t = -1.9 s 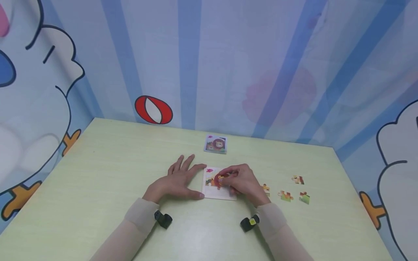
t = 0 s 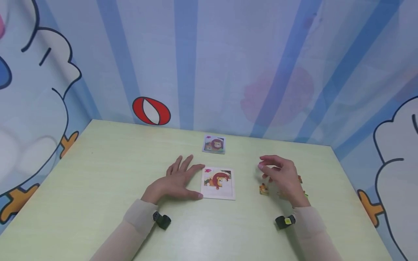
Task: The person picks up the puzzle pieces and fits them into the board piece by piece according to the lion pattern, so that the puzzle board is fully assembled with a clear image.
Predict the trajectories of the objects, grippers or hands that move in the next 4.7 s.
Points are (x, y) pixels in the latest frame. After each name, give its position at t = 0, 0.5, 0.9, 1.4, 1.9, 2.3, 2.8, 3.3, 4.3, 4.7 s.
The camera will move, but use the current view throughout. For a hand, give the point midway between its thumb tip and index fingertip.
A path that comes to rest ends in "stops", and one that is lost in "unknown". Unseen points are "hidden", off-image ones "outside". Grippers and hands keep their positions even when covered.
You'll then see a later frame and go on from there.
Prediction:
lion face puzzle piece: (299, 179) (299, 179) (299, 179) (296, 179) (293, 176) (285, 171) (275, 170) (256, 172) (229, 179) (227, 181)
right hand: (255, 160) (277, 162) (289, 165) (291, 174) (289, 174) (281, 166) (272, 165) (255, 167) (231, 174) (228, 176)

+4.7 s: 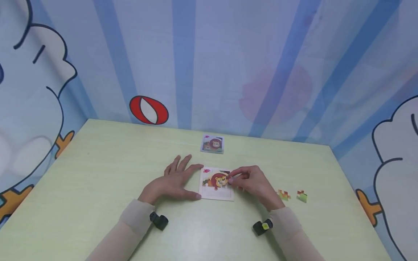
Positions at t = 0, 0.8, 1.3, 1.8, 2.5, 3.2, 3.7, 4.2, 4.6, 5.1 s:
orange lion cub corner puzzle piece: (263, 189) (263, 189) (263, 189) (263, 189) (263, 189) (263, 189) (263, 189) (263, 188) (262, 184) (255, 178)
right hand: (227, 176) (225, 177) (222, 176) (223, 177) (224, 174) (255, 166) (258, 179) (258, 183) (258, 176) (252, 170)

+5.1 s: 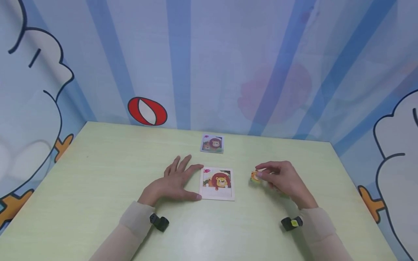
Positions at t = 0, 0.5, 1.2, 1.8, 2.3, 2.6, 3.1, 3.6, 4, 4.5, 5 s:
orange lion cub corner puzzle piece: (255, 177) (244, 176) (226, 176) (213, 184) (208, 188) stops
right hand: (252, 169) (241, 169) (225, 169) (213, 175) (209, 179) (209, 180) (207, 181) (207, 181) (208, 181) (213, 176) (253, 172)

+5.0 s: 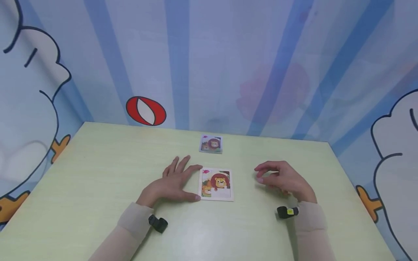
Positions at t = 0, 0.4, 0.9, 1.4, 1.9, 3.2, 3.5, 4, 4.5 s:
green and orange edge puzzle piece: (283, 193) (283, 193) (284, 193) (284, 191) (279, 187) (239, 175) (227, 179) (219, 188) (216, 192)
right hand: (252, 172) (272, 180) (278, 186) (274, 186) (272, 181) (235, 169) (226, 173) (216, 180) (214, 183)

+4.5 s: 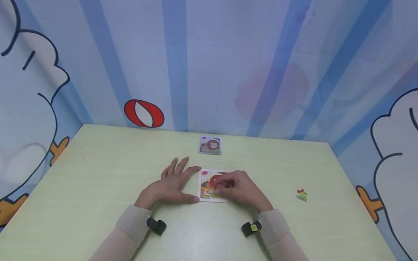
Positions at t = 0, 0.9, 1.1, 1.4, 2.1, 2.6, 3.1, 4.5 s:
right hand: (213, 185) (211, 187) (211, 187) (211, 187) (211, 187) (212, 188) (220, 185) (287, 185)

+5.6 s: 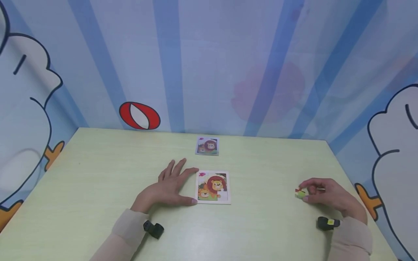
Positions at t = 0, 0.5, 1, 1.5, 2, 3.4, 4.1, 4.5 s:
green corner puzzle piece: (301, 192) (298, 192) (283, 183) (262, 181) (237, 189) (223, 195) stops
right hand: (293, 188) (289, 184) (275, 176) (257, 175) (233, 181) (219, 186) (221, 185) (222, 187)

